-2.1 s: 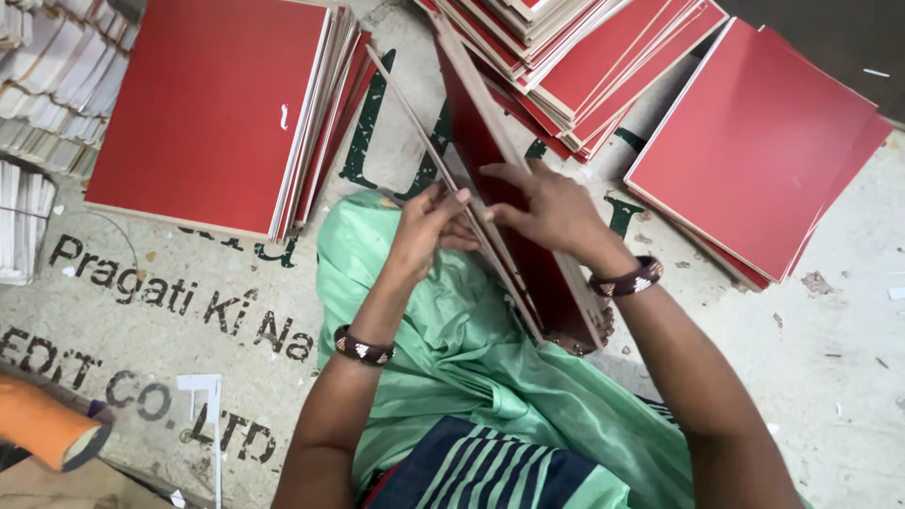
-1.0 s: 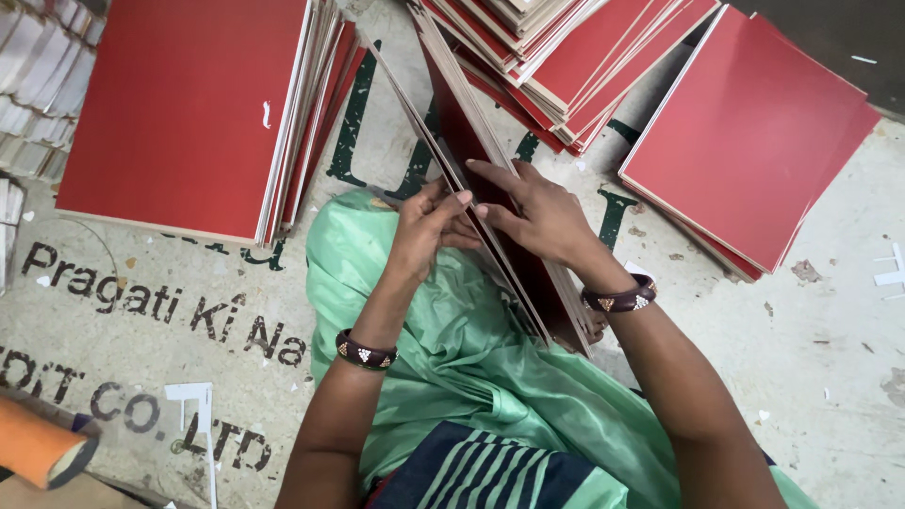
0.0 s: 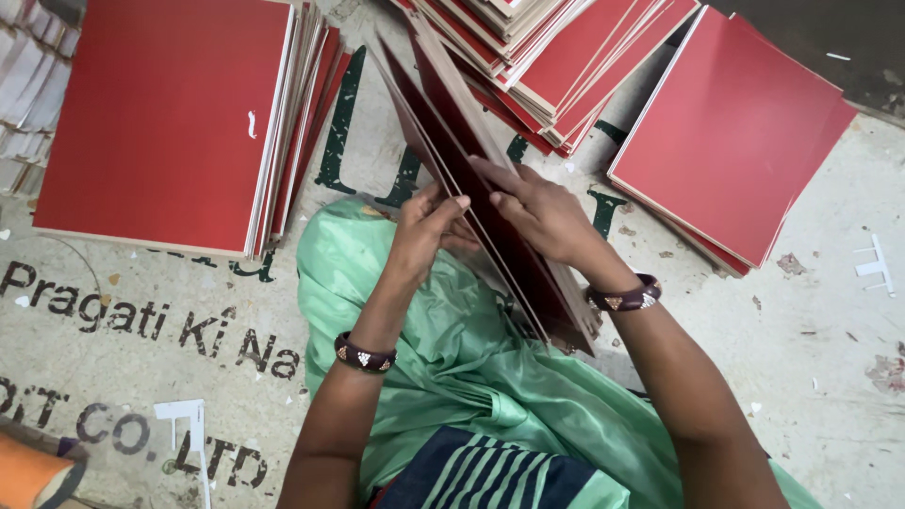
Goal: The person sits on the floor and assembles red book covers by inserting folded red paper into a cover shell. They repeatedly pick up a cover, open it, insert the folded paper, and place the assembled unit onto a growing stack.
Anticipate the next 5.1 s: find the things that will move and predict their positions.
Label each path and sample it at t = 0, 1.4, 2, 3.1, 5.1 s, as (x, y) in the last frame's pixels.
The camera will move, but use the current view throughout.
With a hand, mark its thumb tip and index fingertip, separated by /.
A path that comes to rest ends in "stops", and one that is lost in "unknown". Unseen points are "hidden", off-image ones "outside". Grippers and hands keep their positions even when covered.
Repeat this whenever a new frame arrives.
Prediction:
thin bundle of red cover boards: (495, 184) (518, 179) (526, 175) (528, 189) (159, 106)
red cover board: (450, 184) (454, 199) (411, 273) hidden hidden
left hand: (462, 197)/(471, 188) (463, 207)/(471, 199) (382, 284)/(390, 272) (428, 196)/(383, 137) (182, 228)/(186, 218)
right hand: (498, 199)/(480, 151) (518, 205)/(514, 172) (558, 175)/(541, 106) (573, 200)/(570, 166) outside

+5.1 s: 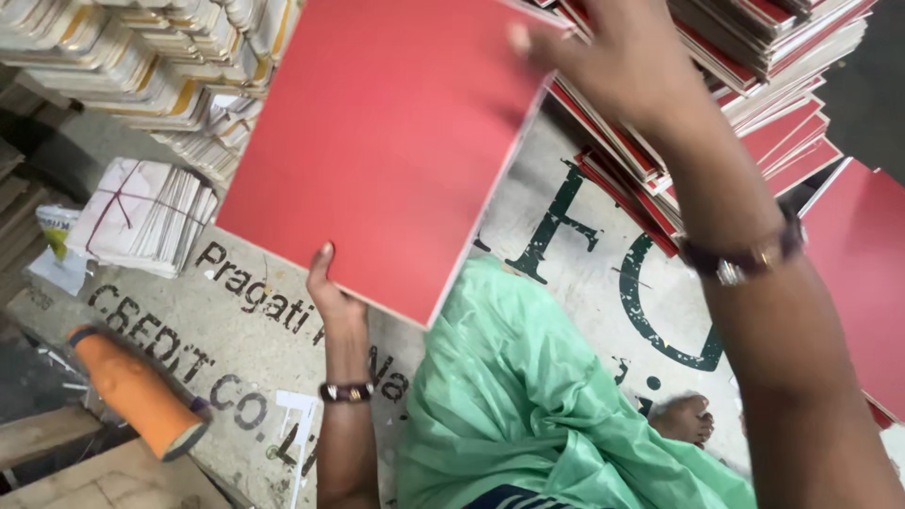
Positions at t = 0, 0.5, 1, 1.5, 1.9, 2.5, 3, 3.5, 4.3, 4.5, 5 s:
thin bundle of red cover boards: (389, 153) (365, 161) (378, 156) stops
thick bundle of red cover boards: hidden hidden (823, 289) (787, 277) (736, 295) (717, 316) (720, 329) (796, 345) (682, 263) stops
left hand: (333, 247)/(335, 240) (311, 227)/(306, 224) (572, 264)/(575, 247) (670, 275)/(657, 263) (619, 290)/(612, 275) (617, 307)/(613, 301) (672, 277)/(635, 268) (685, 303)/(675, 289) (613, 359)/(608, 337) (626, 310)/(628, 285) (653, 279)/(684, 243)
right hand: (553, 76)/(562, 23) (794, 334)/(787, 326) (803, 384)/(834, 389) (810, 400)/(802, 411) (731, 414)/(734, 425) (773, 396)/(765, 416) (789, 387)/(761, 398) (893, 432)/(901, 442) (713, 314)/(772, 260) (705, 309)/(764, 255) (708, 281)/(756, 261)

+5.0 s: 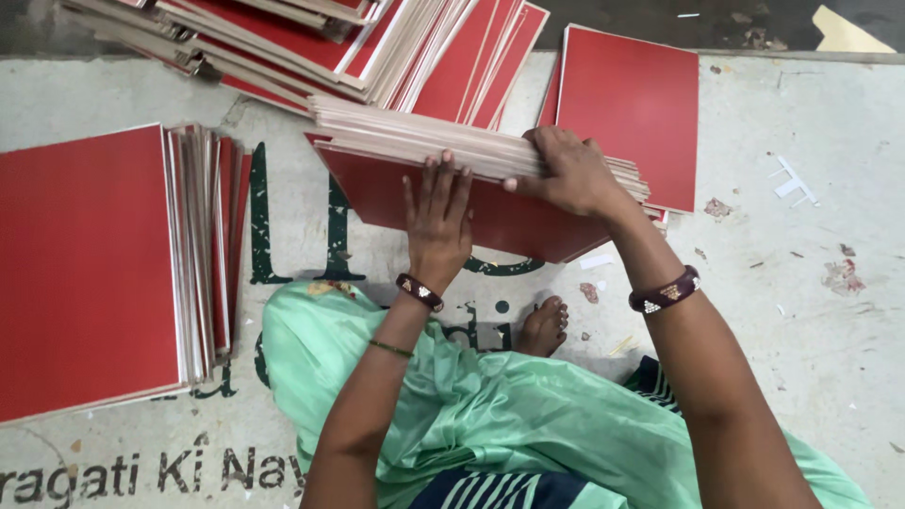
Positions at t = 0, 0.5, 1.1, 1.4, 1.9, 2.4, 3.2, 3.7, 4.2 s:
thick bundle of red cover boards: (474, 184) (479, 181) (489, 171) (486, 175) (480, 174) (490, 168) (494, 168) (488, 154) (488, 164)
red cover board: hidden hidden (492, 217) (492, 261) (485, 287) (432, 336) stops
red cover board: hidden hidden hidden hidden hidden hidden hidden (522, 227) (402, 306)
left hand: (466, 210)/(466, 167) (436, 223)/(421, 195) (347, 184)/(330, 180) (395, 255)/(371, 239) (390, 276)/(390, 277) (380, 186)/(365, 140) (339, 158)/(330, 131) (387, 202)/(389, 189) (252, 278)/(271, 240)
right hand: (505, 188)/(536, 146) (518, 187)/(542, 149) (528, 196)/(554, 159) (524, 193)/(547, 153) (513, 171)/(538, 133) (518, 157)/(548, 124) (516, 159)/(551, 135) (515, 163)/(546, 135) (519, 154)/(551, 130)

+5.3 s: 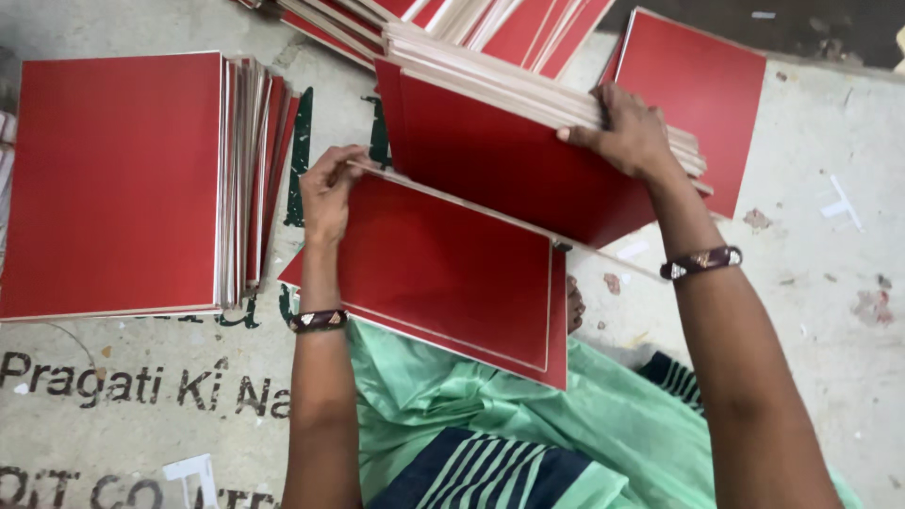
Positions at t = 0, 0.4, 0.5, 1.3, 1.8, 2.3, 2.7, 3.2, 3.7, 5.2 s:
thick bundle of red cover boards: (526, 141) (518, 140) (520, 134) (518, 126) (511, 134) (512, 130) (528, 103) (526, 112) (518, 143) (533, 124)
red cover board: (502, 219) (452, 219) (443, 216) (475, 179) (483, 183) (476, 179) (453, 286) (477, 301) (477, 301) hidden
red cover board: hidden hidden hidden hidden hidden hidden (480, 160) (481, 166) (457, 242) (456, 287)
left hand: (362, 166)/(362, 152) (308, 176)/(307, 174) (295, 168)/(294, 162) (455, 153)/(405, 160) (487, 175)/(421, 169) (471, 208)/(419, 178) (433, 341)/(431, 346) (467, 238)/(476, 264) (440, 244)/(464, 265) (465, 158)/(445, 157)
right hand: (562, 137)/(600, 108) (562, 138)/(598, 103) (556, 137)/(593, 100) (555, 194)/(555, 168) (545, 204)/(543, 180) (558, 182)/(549, 174) (583, 145)/(565, 140) (576, 167)/(568, 162) (561, 163)/(559, 158) (565, 139)/(589, 113)

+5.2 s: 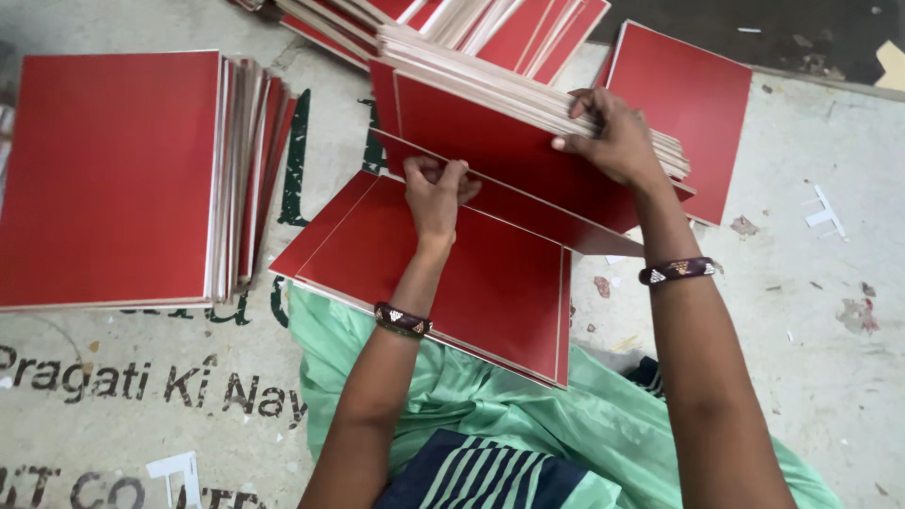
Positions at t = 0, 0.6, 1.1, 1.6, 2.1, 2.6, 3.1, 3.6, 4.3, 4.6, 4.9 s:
red cover board: (509, 201) (486, 249) (450, 289) (437, 275) (434, 281) (434, 281) (434, 281) (434, 281) hidden hidden hidden
red cover board: hidden hidden hidden hidden hidden hidden (506, 176) (453, 245) (441, 279) stops
left hand: (459, 162)/(439, 160) (442, 231)/(428, 217) (373, 296)/(376, 291) (350, 312)/(364, 324) (389, 151)/(387, 133) (401, 113)/(395, 88) (396, 106)/(388, 110) (327, 203)/(323, 202) (392, 119)/(375, 98) (395, 119)/(391, 107) (379, 123)/(385, 116)
right hand: (557, 145)/(580, 120) (572, 140)/(593, 114) (569, 130)/(589, 114) (555, 134)/(575, 124) (560, 135)/(580, 126) (563, 140)/(581, 130) (558, 144)/(580, 131) (557, 124)/(581, 112) (545, 172)/(576, 124) (546, 168)/(578, 118) (550, 156)/(585, 112)

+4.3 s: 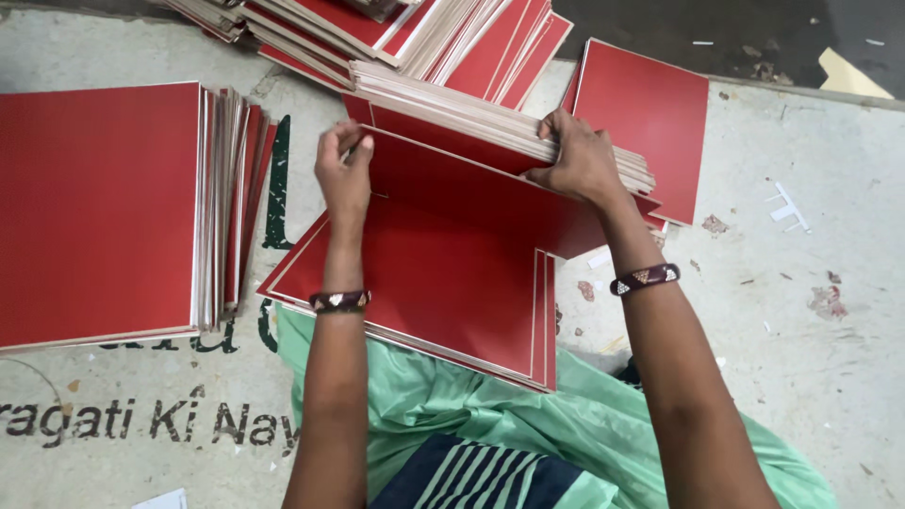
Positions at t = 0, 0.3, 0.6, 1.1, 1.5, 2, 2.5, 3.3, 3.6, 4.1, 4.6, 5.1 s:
thick bundle of red cover boards: (498, 130) (502, 131) (502, 139) (495, 152) (495, 153) (504, 148) (486, 143) (499, 150) (502, 150) (500, 149) (503, 126) (492, 149)
red cover board: (488, 191) (491, 197) (490, 207) (464, 253) (440, 288) (443, 295) (443, 295) hidden hidden hidden hidden hidden
red cover board: hidden hidden hidden hidden hidden (490, 174) (498, 215) (400, 281) (391, 273) stops
red cover board: hidden hidden hidden hidden hidden hidden hidden hidden hidden (478, 174) (478, 181) (471, 231)
left hand: (372, 140)/(354, 121) (375, 140)/(371, 129) (359, 145)/(365, 137) (330, 220)/(331, 217) (291, 279)/(297, 276) (391, 126)/(376, 98) (383, 168)/(385, 168) (307, 250)/(314, 249) (345, 133)/(336, 114) (351, 98)/(344, 104) (339, 119)/(344, 105) (323, 171)/(332, 174)
right hand: (523, 183)/(550, 137) (525, 180)/(551, 131) (527, 168)/(558, 125) (537, 126)/(550, 127) (544, 126)/(550, 129) (546, 129)/(551, 131) (540, 130)/(544, 130) (552, 127)/(557, 128) (553, 128)/(557, 130) (551, 135)/(555, 139) (545, 125)/(554, 130) (527, 152)/(552, 128)

